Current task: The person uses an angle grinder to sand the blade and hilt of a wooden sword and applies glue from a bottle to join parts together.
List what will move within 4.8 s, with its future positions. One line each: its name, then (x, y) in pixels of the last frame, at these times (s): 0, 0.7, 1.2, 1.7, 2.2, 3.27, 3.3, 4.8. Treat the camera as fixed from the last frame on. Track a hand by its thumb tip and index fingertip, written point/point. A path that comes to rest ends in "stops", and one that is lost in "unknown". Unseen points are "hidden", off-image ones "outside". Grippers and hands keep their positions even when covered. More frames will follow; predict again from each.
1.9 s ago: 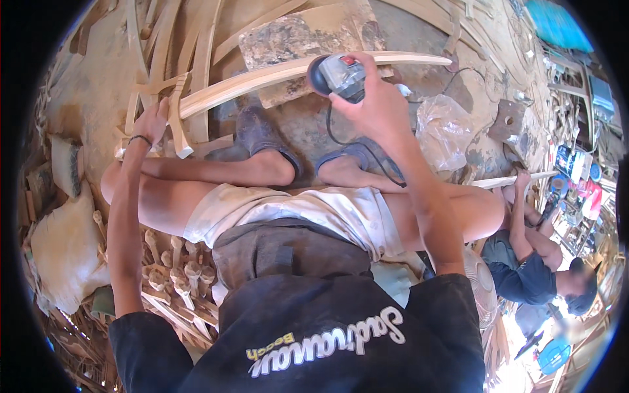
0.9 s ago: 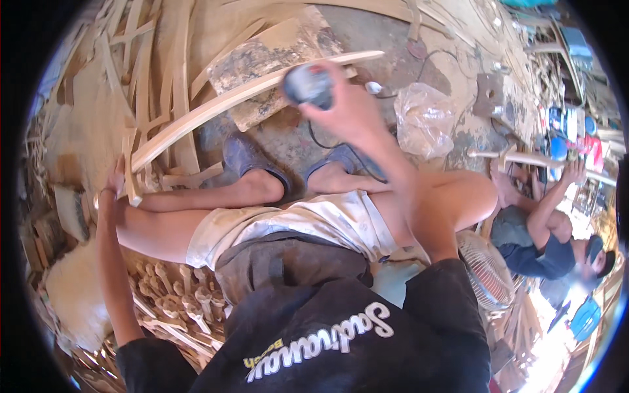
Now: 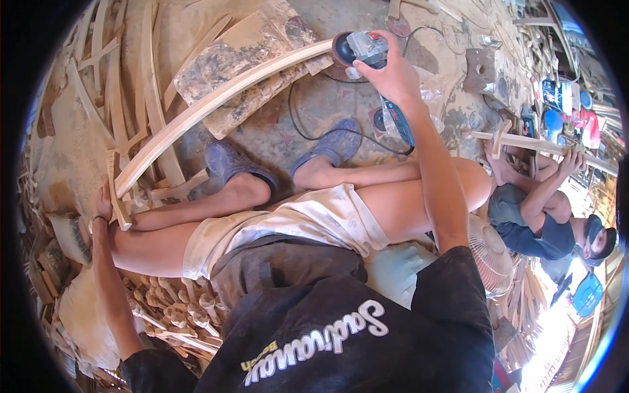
wooden sword: (208, 103) (204, 108) (202, 112) (191, 115) (193, 113) (195, 113) (196, 112) (201, 111)
angle grinder: (381, 79) (398, 71) (411, 77) (261, 87) (154, 169) (229, 85) (236, 79) (328, 49)
left hand: (105, 180)/(114, 186) (103, 188)/(103, 184) (112, 185)/(122, 185) (159, 183)/(152, 170) (163, 187)/(155, 177) (162, 189)/(155, 180) (161, 190)/(154, 180) (140, 205)/(131, 193)
right hand: (358, 64)/(377, 37) (377, 41)/(397, 27) (398, 45)/(422, 37) (239, 99)/(249, 43) (157, 188)/(140, 148) (225, 105)/(227, 61) (231, 97)/(235, 54) (308, 59)/(322, 24)

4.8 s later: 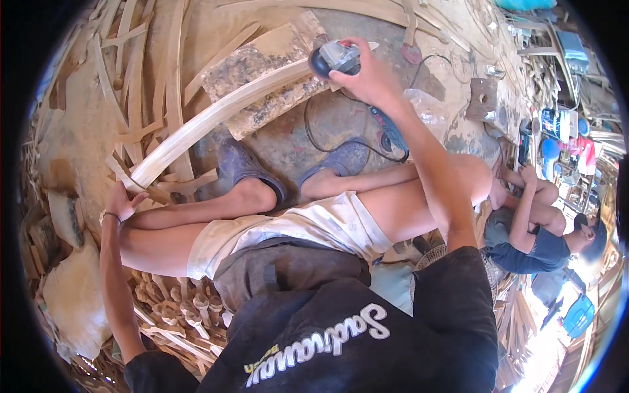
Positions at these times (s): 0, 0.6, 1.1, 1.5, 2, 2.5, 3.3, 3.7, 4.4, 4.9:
angle grinder: (352, 69) (402, 78) (423, 92) (410, 88) (403, 83) (170, 170) (180, 162) (246, 114) (316, 84) (259, 108)
left hand: (146, 194)/(138, 182) (144, 196)/(137, 185) (145, 195)/(138, 176) (148, 188)/(141, 184) (134, 161)/(138, 177) (142, 149)/(146, 167) (145, 155)/(145, 147) (143, 159)/(141, 151) (143, 163)/(142, 150) (144, 167)/(141, 149)
right hand: (333, 76)/(349, 45) (380, 53)/(401, 34) (408, 57)/(427, 53) (391, 55)/(412, 48) (383, 58)/(404, 43) (179, 186)/(161, 147) (188, 179)/(172, 140) (244, 133)/(242, 87) (300, 95)/(316, 56) (259, 131)/(264, 88)

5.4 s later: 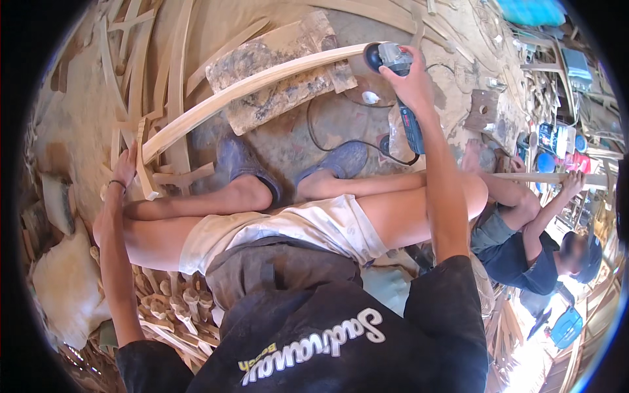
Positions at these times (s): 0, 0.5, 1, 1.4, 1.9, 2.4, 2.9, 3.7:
wooden sword: (224, 98) (210, 100) (211, 100) (209, 101) (219, 100) (203, 111) (210, 107) (238, 105)
angle grinder: (401, 90) (319, 84) (398, 84) (406, 79) (415, 96) (425, 118) (423, 128) (419, 131)
left hand: (135, 154)/(134, 140) (113, 166)/(112, 152) (109, 160)/(111, 157) (106, 161)/(106, 165) (121, 162)/(122, 177) (166, 119)/(166, 108) (212, 120)/(205, 110) (215, 131)/(204, 122)
right hand: (384, 68)/(406, 49) (312, 101)/(330, 64) (379, 69)/(400, 48) (388, 56)/(407, 44) (411, 65)/(432, 61) (433, 84)/(450, 82) (439, 98)/(450, 96) (436, 99)/(446, 100)

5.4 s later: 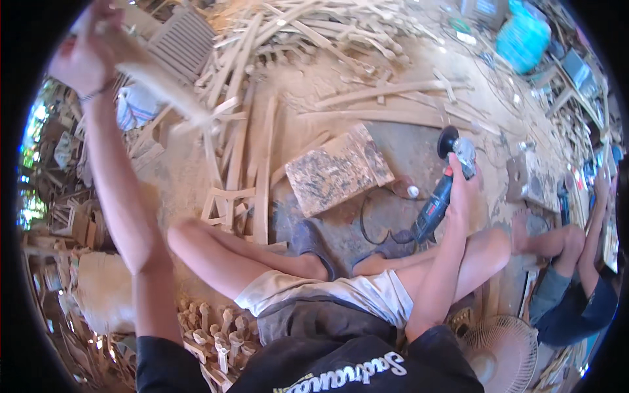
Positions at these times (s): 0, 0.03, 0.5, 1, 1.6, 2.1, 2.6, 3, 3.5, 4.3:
wooden sword: (165, 81) (159, 76) (288, 160) (279, 170) (155, 128) (167, 85) (195, 67) (225, 84) (221, 105) (216, 138)
angle grinder: (443, 189) (444, 188) (445, 188) (439, 189) (439, 190) (435, 183) (438, 186) (440, 188) (441, 183) (409, 167)
right hand: (455, 157)/(469, 160) (457, 156)/(472, 159) (454, 151)/(469, 152) (448, 152)/(465, 152) (451, 150)/(460, 151) (443, 149)/(458, 147) (445, 154)/(463, 154) (432, 158)/(447, 151) (469, 159)/(445, 159) (417, 169)/(406, 173)

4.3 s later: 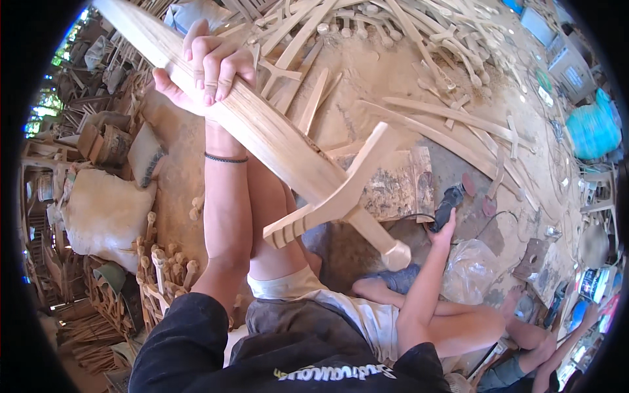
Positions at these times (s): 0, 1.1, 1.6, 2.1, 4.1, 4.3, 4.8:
wooden sword: (260, 128) (316, 198) (404, 209) (406, 226) (414, 227) (400, 221) (408, 177)
left hand: (151, 77)/(183, 62) (274, 64)/(303, 65) (303, 377)/outside (310, 383)/outside (318, 336)/(339, 358) (296, 329)/(321, 342) (400, 205)/(392, 164)
right hand: (455, 207)/(443, 204) (322, 320)/(325, 308) (358, 311)/(361, 306) (360, 312)/(362, 308) (363, 312)/(364, 309) (356, 311)/(356, 307) (352, 314)/(356, 307)

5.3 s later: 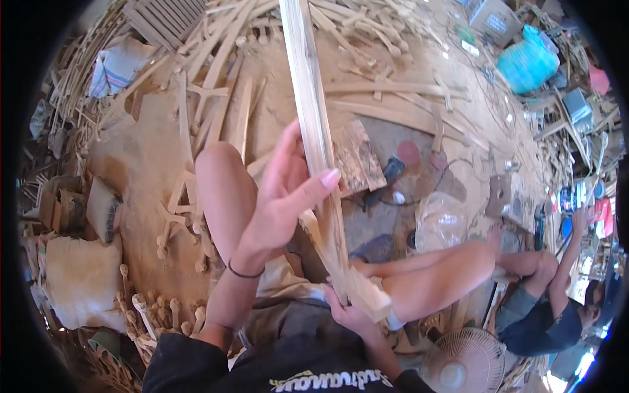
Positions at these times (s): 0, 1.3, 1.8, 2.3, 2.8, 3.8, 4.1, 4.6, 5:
wooden sword: (316, 138) (338, 167) (315, 151) (349, 160) (341, 156) (353, 162) (356, 158) (330, 178) (322, 186)
small white glue bottle: (398, 197) (398, 197) (398, 197) (398, 197) (398, 197) (398, 197) (398, 197) (400, 197) (402, 183)
left hand: (335, 177)/(323, 116) (349, 283)/(344, 264) (319, 233)/(312, 223) (326, 253)/(324, 238) (316, 246)/(314, 235) (308, 261)/(310, 243) (312, 259)/(315, 241) (304, 267)/(303, 255) (293, 266)/(295, 247)
right hand: (327, 292)/(330, 283) (314, 281)/(323, 272) (437, 221)/(438, 224) (428, 215)/(431, 216) (415, 175)/(414, 172) (340, 233)/(325, 216) (348, 234)/(330, 226) (394, 198)/(403, 192) (395, 183)/(402, 180)

